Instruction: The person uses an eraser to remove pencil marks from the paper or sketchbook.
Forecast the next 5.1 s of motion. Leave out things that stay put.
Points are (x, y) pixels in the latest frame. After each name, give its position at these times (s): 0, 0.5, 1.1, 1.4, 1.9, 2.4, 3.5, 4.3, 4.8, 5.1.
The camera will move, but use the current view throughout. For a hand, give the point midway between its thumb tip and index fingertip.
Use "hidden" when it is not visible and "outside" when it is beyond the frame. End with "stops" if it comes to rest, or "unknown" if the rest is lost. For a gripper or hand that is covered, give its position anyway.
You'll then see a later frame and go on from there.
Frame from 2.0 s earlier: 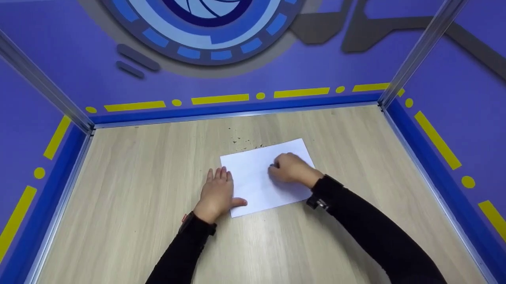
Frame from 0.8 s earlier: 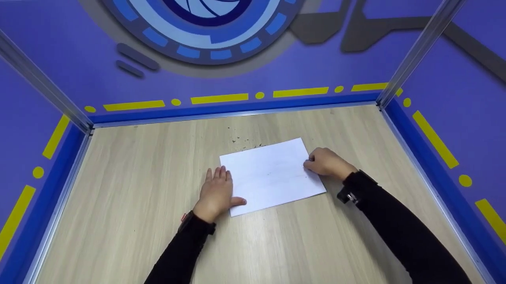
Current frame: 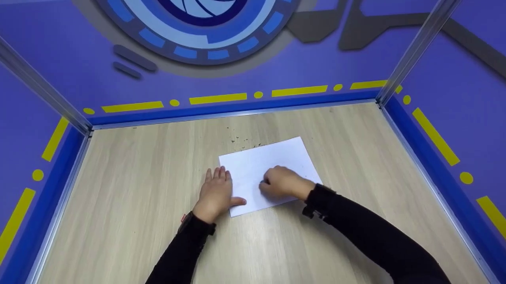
small dark eraser: (266, 180) (274, 176) (307, 169) (304, 169) (261, 177) (260, 179) (276, 177) (279, 176) (308, 172) (306, 171)
right hand: (271, 190) (281, 185) (312, 177) (306, 177) (267, 186) (266, 188) (280, 185) (284, 184) (312, 178) (310, 179)

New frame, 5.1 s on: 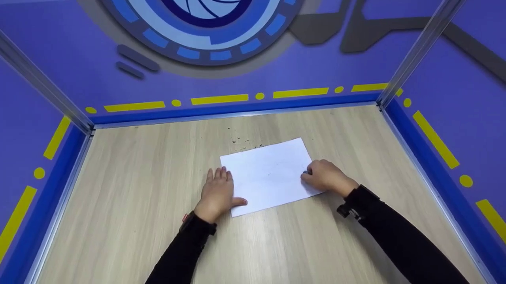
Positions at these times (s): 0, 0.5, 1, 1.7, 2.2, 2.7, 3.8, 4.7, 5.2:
small dark eraser: (307, 172) (272, 171) (237, 184) (302, 172) (302, 170) (253, 180) (309, 173) (242, 169) (244, 167)
right hand: (311, 180) (277, 180) (241, 195) (302, 181) (305, 179) (259, 189) (315, 181) (248, 177) (250, 176)

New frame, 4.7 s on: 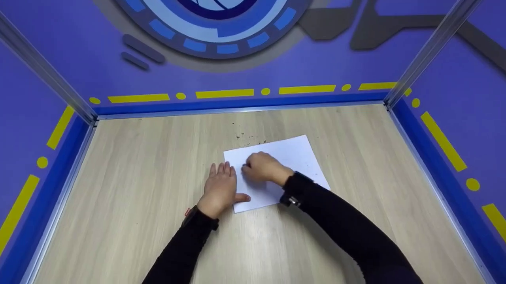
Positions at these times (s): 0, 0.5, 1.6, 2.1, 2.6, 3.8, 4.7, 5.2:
small dark eraser: (246, 165) (248, 162) (292, 154) (246, 163) (256, 161) (278, 157) (268, 160) (311, 155)
right hand: (251, 173) (253, 172) (295, 162) (251, 173) (262, 171) (283, 166) (273, 169) (315, 164)

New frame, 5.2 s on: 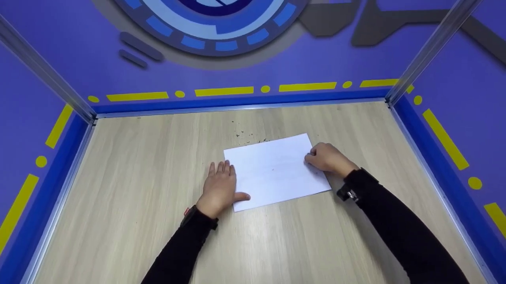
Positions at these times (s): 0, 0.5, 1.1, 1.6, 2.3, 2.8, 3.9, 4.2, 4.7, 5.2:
small dark eraser: (311, 154) (292, 157) (249, 167) (303, 157) (278, 156) (242, 161) (299, 153) (274, 164) (262, 169) (313, 161)
right hand: (315, 162) (295, 166) (255, 176) (306, 166) (281, 165) (249, 171) (301, 162) (278, 173) (267, 180) (315, 169)

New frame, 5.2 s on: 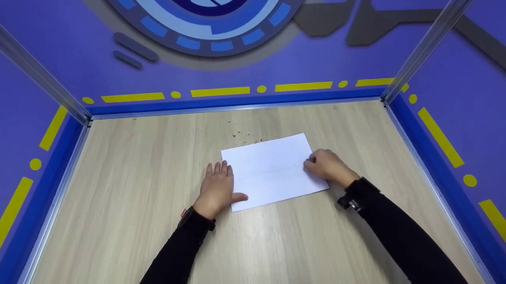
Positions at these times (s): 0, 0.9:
small dark eraser: (310, 160) (324, 152)
right hand: (312, 168) (327, 159)

